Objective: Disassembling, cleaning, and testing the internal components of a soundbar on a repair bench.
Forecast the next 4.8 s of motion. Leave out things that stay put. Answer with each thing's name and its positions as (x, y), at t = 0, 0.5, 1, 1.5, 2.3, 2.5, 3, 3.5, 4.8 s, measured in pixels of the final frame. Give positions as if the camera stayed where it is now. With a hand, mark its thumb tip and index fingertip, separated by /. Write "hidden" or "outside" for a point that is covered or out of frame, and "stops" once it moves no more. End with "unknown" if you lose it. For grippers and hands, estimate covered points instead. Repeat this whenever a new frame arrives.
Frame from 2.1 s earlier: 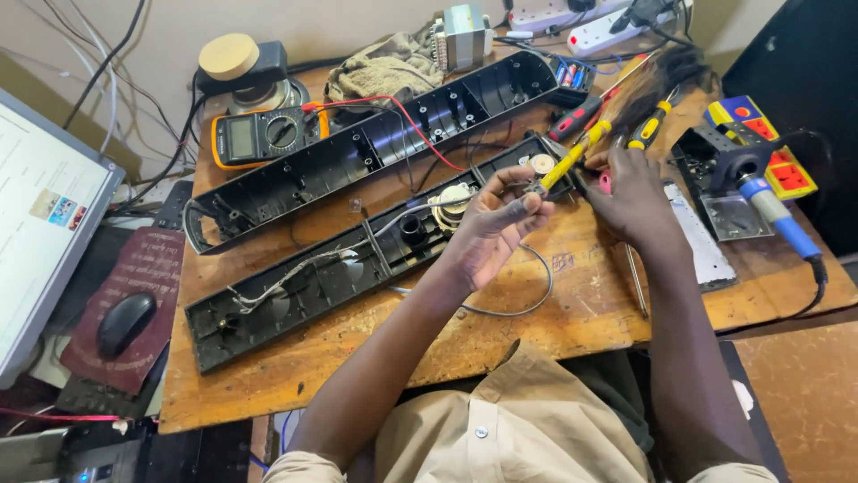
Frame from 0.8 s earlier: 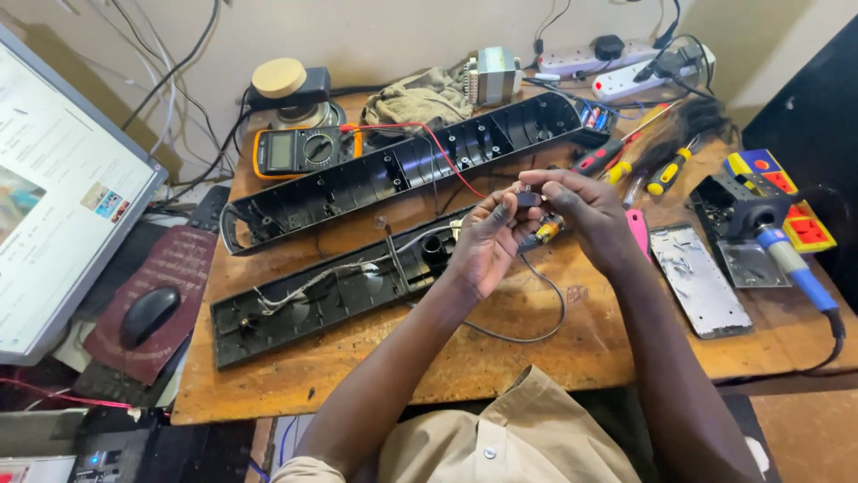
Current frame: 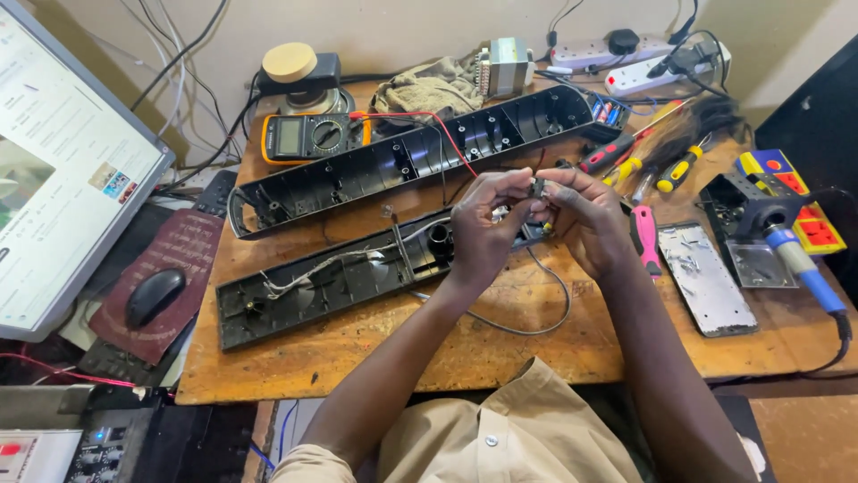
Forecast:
small black electronic component: (538, 188) (532, 188) (535, 188) hidden hidden hidden (450, 65) hidden hidden
beige cloth rag: (428, 90) (428, 90) (428, 90) (428, 90) (442, 79) (446, 72) (429, 59) (418, 58) (418, 53)
left hand: (539, 201)/(524, 171) (531, 194)/(528, 185) (535, 198)/(532, 175) (471, 162)/(465, 150) (435, 74)/(428, 65) (435, 63)/(427, 58) (461, 71)/(442, 52) (450, 69)/(433, 63) (448, 66)/(437, 61)
right hand: (551, 190)/(539, 176) (546, 187)/(525, 180) (552, 181)/(533, 199) (506, 119)/(508, 105) (457, 54)/(463, 61) (470, 44)/(473, 53) (457, 57)/(453, 53) (459, 61)/(446, 58) (453, 65)/(446, 60)

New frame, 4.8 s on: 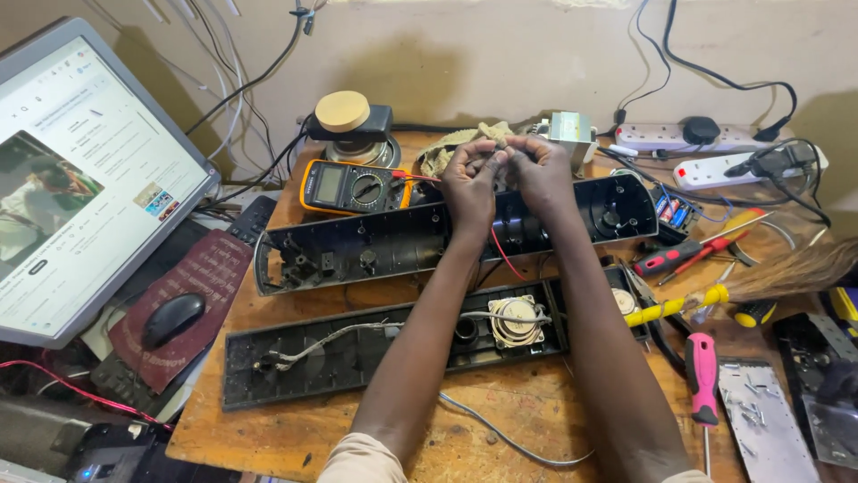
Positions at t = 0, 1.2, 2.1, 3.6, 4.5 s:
small black electronic component: hidden (476, 166) (454, 253) (489, 256) (495, 260)
beige cloth rag: (472, 149) (490, 185) stops
left hand: (503, 150)/(491, 142) (496, 169)/(486, 155) (478, 259)/(472, 240) (481, 265)/(480, 242) (478, 275)/(487, 246)
right hand: (508, 148)/(502, 142) (614, 149)/(611, 141) (675, 208)/(675, 203) (532, 260)/(529, 246) (536, 256)/(537, 245)

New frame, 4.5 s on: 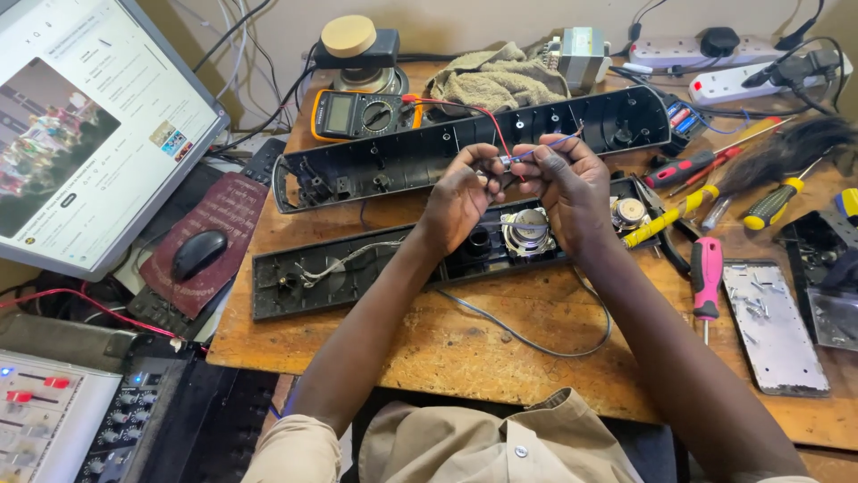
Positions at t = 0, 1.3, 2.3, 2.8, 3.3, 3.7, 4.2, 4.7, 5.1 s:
short blue wire: (550, 145) hidden (539, 162) (546, 154) (538, 157) (532, 160) (524, 162) (559, 165) hidden
left hand: (487, 177)/(495, 150) (511, 178)/(507, 176) (521, 190)/(517, 162) (517, 178)/(514, 172) (512, 177)/(512, 176) (524, 184)/(524, 180) (496, 182)/(493, 150) (507, 170)/(515, 146) (517, 171)/(520, 147)
right hand: (543, 149)/(544, 140) (521, 177)/(534, 183) (543, 148)/(566, 156) (535, 146)/(568, 117) (519, 185)/(516, 189) (527, 202)/(518, 215) (536, 165)/(528, 168) (539, 162)/(539, 156) (523, 164)/(529, 158)

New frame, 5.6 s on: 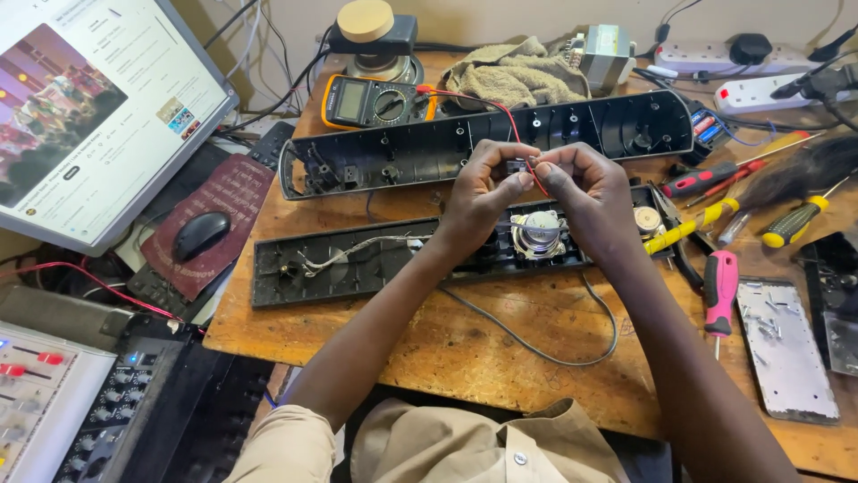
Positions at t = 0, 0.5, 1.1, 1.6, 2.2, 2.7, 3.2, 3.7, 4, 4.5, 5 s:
small black electronic component: (516, 166) (506, 167) (512, 176) (554, 198) (559, 198) (545, 188) (518, 168) hidden hidden hidden hidden
short blue wire: hidden hidden hidden (600, 188) (604, 189) (583, 172) (555, 145) (530, 182) (527, 178) (539, 186) (538, 188)
black needle-nose pliers: (677, 231) (677, 231) (677, 231) (702, 255) (714, 221) (698, 149) (598, 162) (575, 168) (582, 172) stops
pink-handled screwdriver: (720, 305) (720, 305) (720, 305) (723, 308) (644, 330) stops
left hand: (528, 176)/(530, 151) (511, 173)/(524, 166) (537, 175)/(531, 176) (585, 197)/(586, 197) (591, 196)/(594, 195) (576, 181)/(582, 172) (539, 158)/(548, 149) (544, 165)/(554, 155) (539, 164)/(549, 155) (554, 174)/(567, 165) (552, 174)/(562, 165)
right hand: (539, 167)/(537, 165) (544, 167)/(538, 162) (566, 181)/(566, 178) (682, 257)/(712, 240) (710, 236)/(718, 223) (660, 190)/(696, 176) (578, 206)/(577, 145) (567, 211)/(571, 150) (581, 209)/(595, 143) (577, 210)/(596, 144) (575, 205)/(594, 138)

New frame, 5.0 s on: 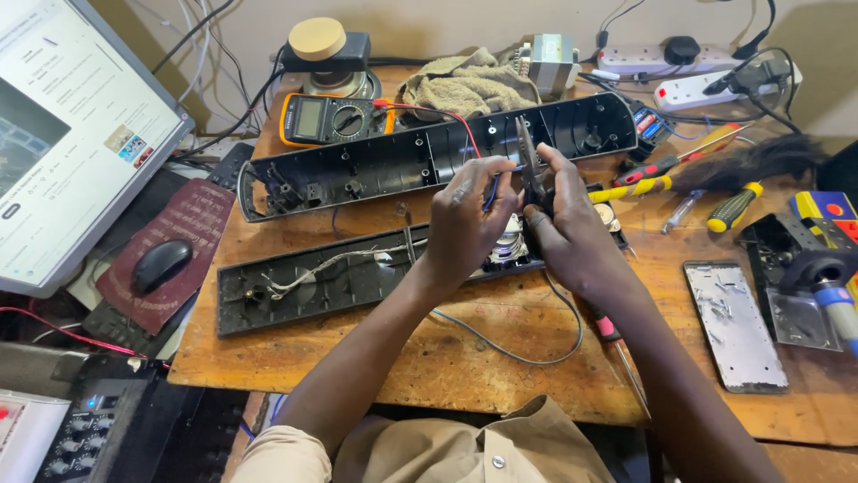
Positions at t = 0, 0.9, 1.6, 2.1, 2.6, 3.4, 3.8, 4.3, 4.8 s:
small black electronic component: hidden hidden hidden (511, 181) hidden hidden (501, 204) (490, 200) (497, 174)
short blue wire: (492, 192) (579, 124) (566, 154) hidden hidden hidden hidden (533, 204) (526, 176)
black needle-nose pliers: (532, 176) (673, 149) (681, 191) stops
left hand: (504, 178)/(513, 168) (571, 130)/(577, 128) (555, 159)/(564, 156) (552, 187)/(551, 173) (521, 200)/(519, 198) (526, 199)/(523, 192) (533, 212)/(525, 208) (521, 203)/(520, 203) (510, 184)/(509, 164)
right hand: (529, 206)/(541, 141) (636, 168)/(654, 157) (572, 159)/(566, 145) (551, 192)/(541, 187) (515, 227)/(520, 219) (529, 216)/(523, 208) (530, 217)/(538, 209) (527, 212)/(535, 200) (536, 184)/(536, 179)

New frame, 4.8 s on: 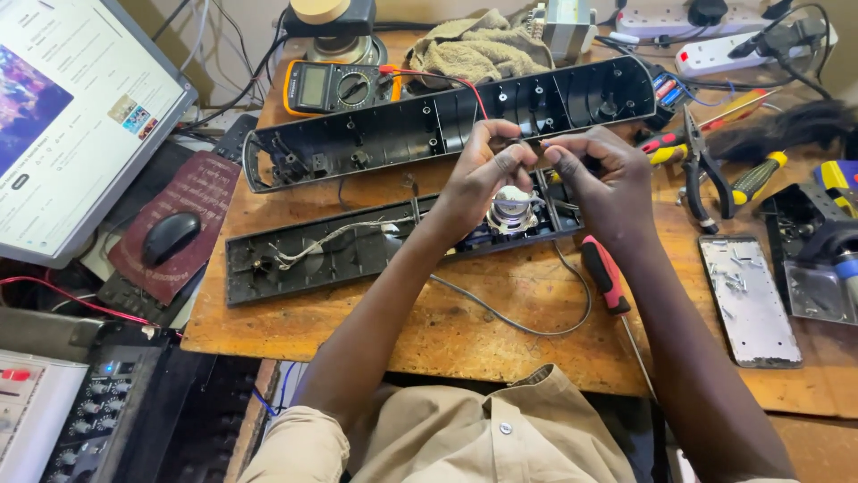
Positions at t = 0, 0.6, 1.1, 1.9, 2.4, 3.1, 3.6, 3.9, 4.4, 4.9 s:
small black electronic component: (507, 142) (523, 143) (529, 145) (535, 157) (538, 159) (541, 157) (545, 161) (543, 158) (530, 138) (534, 147)
short blue wire: (536, 142) (574, 162) (586, 159) (578, 170) (575, 172) (579, 168) (581, 172) (581, 166) (556, 144) (584, 136)
left hand: (519, 152)/(519, 132) (531, 157)/(531, 126) (522, 147)/(533, 127) (525, 153)/(535, 137) (532, 158)/(536, 142) (536, 156)/(541, 141) (538, 160)/(548, 145) (543, 164)/(540, 144) (526, 151)/(527, 126) (543, 162)/(537, 138)
right hand: (547, 151)/(547, 146) (543, 157)/(544, 147) (554, 153)/(549, 143) (551, 161)/(553, 153) (552, 163)/(554, 156) (555, 163)/(557, 156) (562, 162)/(562, 156) (560, 160)/(560, 154) (574, 149)/(564, 137) (574, 143)/(562, 126)

